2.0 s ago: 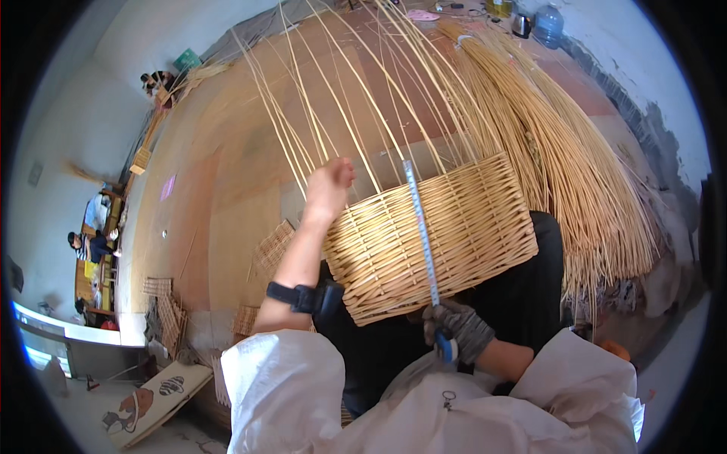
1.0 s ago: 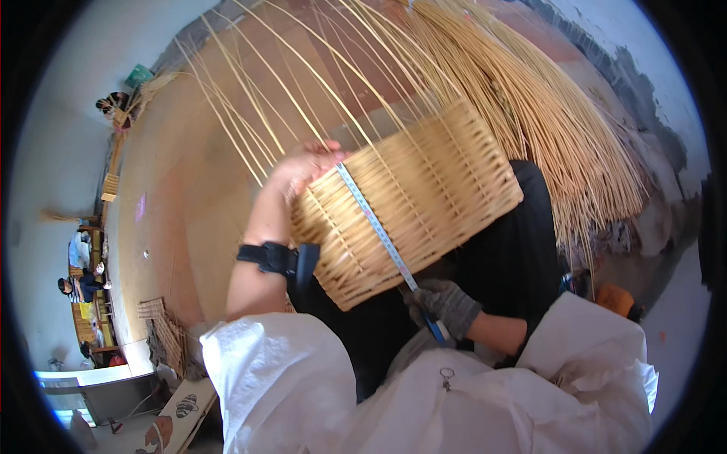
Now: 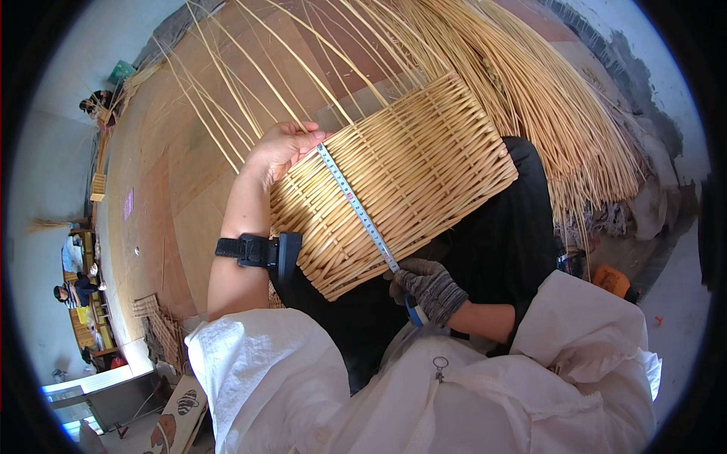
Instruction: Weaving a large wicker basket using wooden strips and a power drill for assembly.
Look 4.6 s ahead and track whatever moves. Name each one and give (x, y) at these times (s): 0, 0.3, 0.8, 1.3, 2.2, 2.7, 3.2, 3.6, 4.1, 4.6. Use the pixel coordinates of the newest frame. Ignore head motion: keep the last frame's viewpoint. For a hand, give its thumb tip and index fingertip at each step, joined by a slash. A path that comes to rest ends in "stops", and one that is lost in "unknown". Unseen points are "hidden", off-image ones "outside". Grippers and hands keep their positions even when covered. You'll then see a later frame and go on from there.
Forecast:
blue tape measure: (393, 264) (394, 265) (394, 265) (370, 278) (364, 279) (361, 279) (433, 241) (425, 242) (423, 247) (423, 248)
left hand: (320, 133)/(317, 128) (322, 136)/(318, 128) (328, 136)/(320, 130) (280, 149)/(287, 150) (288, 156)/(289, 148) (290, 159)/(287, 152) (329, 105)/(316, 98) (352, 119)/(345, 109) stops
right hand: (396, 274)/(389, 278) (398, 277)/(390, 275) (398, 278)/(389, 276) (378, 290)/(368, 293) (368, 288)/(361, 292) (365, 289)/(359, 294) (436, 255)/(426, 260) (428, 254)/(419, 259) (425, 259)/(416, 259) (424, 259)/(414, 262)

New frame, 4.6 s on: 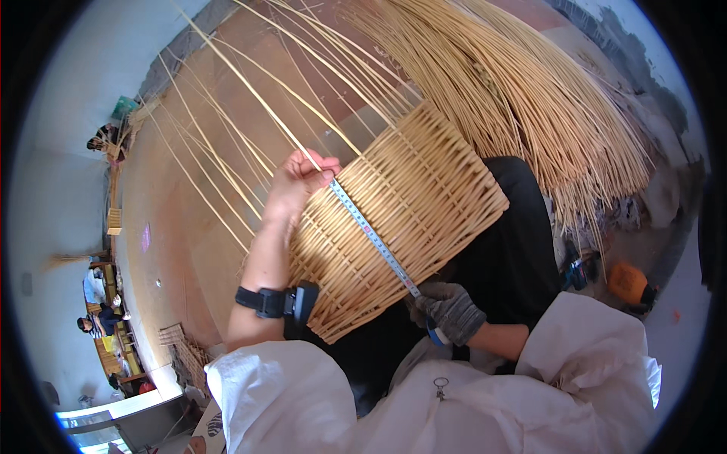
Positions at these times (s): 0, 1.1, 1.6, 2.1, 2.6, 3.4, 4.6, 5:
rectangular wicker basket with upright stakes: (392, 221) (402, 217) (399, 216) (406, 222) (376, 247) (346, 252) (349, 231) (365, 239)
blue tape measure: (412, 289) (439, 266) (432, 266) hidden hidden hidden hidden hidden
left hand: (332, 172)/(324, 158) (358, 147)/(356, 141) (353, 152)/(351, 145) (361, 157)/(371, 158) (243, 199)/(233, 186) (286, 215)/(293, 211) (321, 195)/(326, 185) (327, 177)/(332, 158)
right hand: (417, 298)/(408, 300) (443, 275)/(434, 271) (439, 278)/(431, 277) (520, 265)/(515, 264) (564, 212)/(566, 204) (255, 46)/(260, 65) (326, 26)/(326, 34) (397, 173)/(398, 147)

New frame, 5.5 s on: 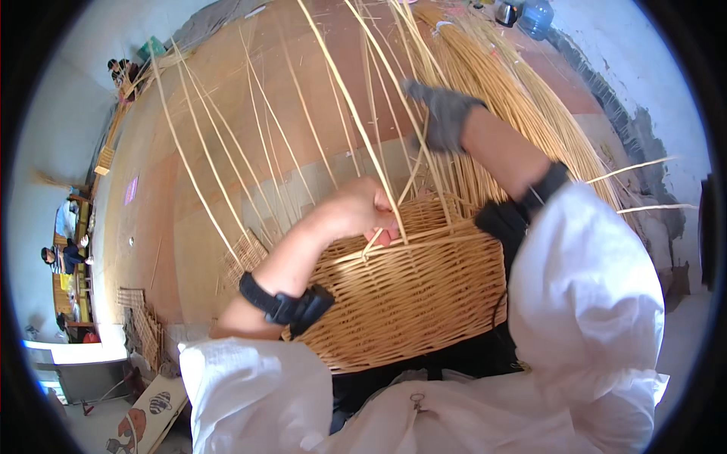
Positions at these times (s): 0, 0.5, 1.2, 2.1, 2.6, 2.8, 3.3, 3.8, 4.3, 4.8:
rectangular wicker basket with upright stakes: (407, 286) (407, 281) (289, 299) (361, 265) (348, 279) (349, 289) (334, 293) (334, 264) (324, 285) (338, 306)
left hand: (388, 216)/(390, 215) (390, 280)/(402, 233) (366, 365)/(370, 336) (392, 319)/(436, 265) (406, 343)/(445, 255) (415, 295)/(426, 246) (406, 278)/(417, 240) (410, 253)/(416, 219) (346, 260)/(327, 229) (342, 248)/(359, 171)
right hand: (426, 138)/(417, 126) (515, 218)/(513, 183) (544, 293)/(545, 283) (515, 269)/(490, 248) (589, 260)/(577, 248) (568, 176)/(578, 108) (541, 209)/(583, 4) (483, 251)/(481, 186) (405, 248)/(446, 185) (391, 240)/(453, 192)

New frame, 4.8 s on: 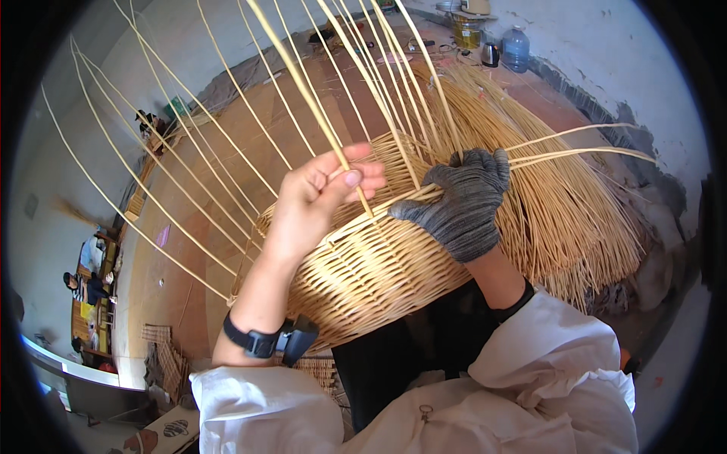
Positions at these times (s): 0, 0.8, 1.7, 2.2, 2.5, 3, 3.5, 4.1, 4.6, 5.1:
rectangular wicker basket with upright stakes: (369, 252) (363, 235) (336, 248) (331, 258) (338, 253) (334, 253) (326, 257) stops
left hand: (370, 180)/(376, 154) (427, 239)/(395, 205) (454, 254)/(418, 244) (432, 290)/(396, 282) (440, 288)/(394, 284) (451, 280)/(410, 276) (428, 278)/(383, 276) (444, 276)/(392, 277) (441, 279)/(400, 270) (443, 279)/(399, 270)
right hand: (402, 214)/(437, 180) (455, 130)/(439, 104) (514, 203)/(508, 205) (478, 260)/(491, 259) (481, 255)/(491, 254) (489, 244)/(494, 244) (467, 241)/(477, 239) (487, 233)/(496, 234) (488, 234)/(501, 240) (484, 234)/(506, 240)

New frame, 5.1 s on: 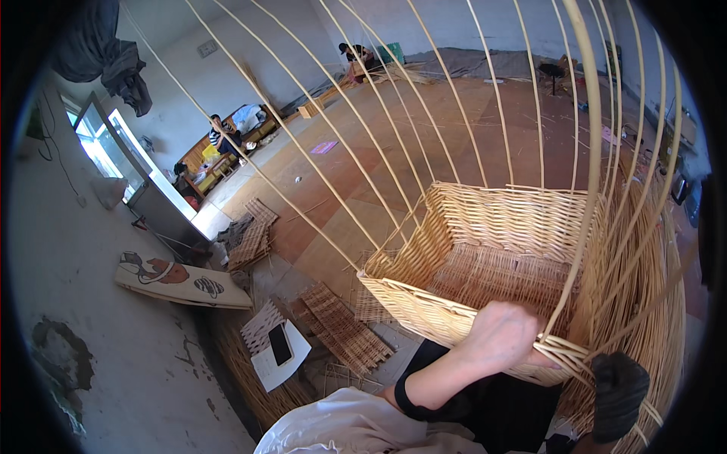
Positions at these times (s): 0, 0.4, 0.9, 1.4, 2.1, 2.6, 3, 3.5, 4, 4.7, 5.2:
rectangular wicker basket with upright stakes: (484, 276) (485, 275) (484, 275) (484, 274) (501, 266) (548, 283) (554, 291) (563, 290) (560, 288) (542, 277) (513, 272)
left hand: (549, 369)/(526, 333) (546, 364)/(524, 336) (547, 365)/(525, 335) (548, 366)/(524, 335) (534, 365)/(540, 324) (550, 356)/(582, 342) (556, 341)/(583, 321) (568, 334)/(588, 312) (577, 319)/(579, 307) (584, 316)/(581, 307) (594, 322)/(591, 313)
right hand: (602, 358)/(608, 376) (602, 358)/(608, 377) (604, 360)/(609, 375) (604, 358)/(610, 375) (605, 355)/(612, 364) (590, 362)/(595, 365) (596, 372)/(607, 353) (607, 337)/(606, 327) (597, 329)/(599, 325) (622, 346)/(618, 327) (614, 330)/(610, 317)

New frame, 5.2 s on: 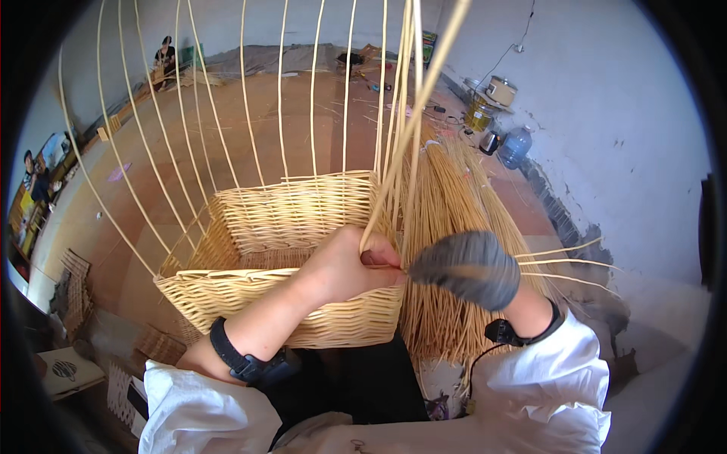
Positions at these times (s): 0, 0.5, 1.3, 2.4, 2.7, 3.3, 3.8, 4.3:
rectangular wicker basket with upright stakes: (290, 259) (279, 249) (278, 247) (281, 256) (285, 262) (295, 253) (312, 247) (275, 266)
left hand: (399, 279)/(392, 272) (410, 281)/(387, 277) (403, 294)/(404, 259) (390, 280)/(406, 272) (338, 212)/(341, 211) (354, 256)/(360, 214) (394, 283)/(390, 251) (379, 309)/(361, 294)
right hand: (427, 279)/(416, 269) (414, 236)/(402, 226) (427, 187)/(421, 180) (394, 265)/(404, 254) (378, 280)/(399, 265) (389, 255)/(397, 231) (501, 258)/(486, 258) (474, 303)/(459, 303)

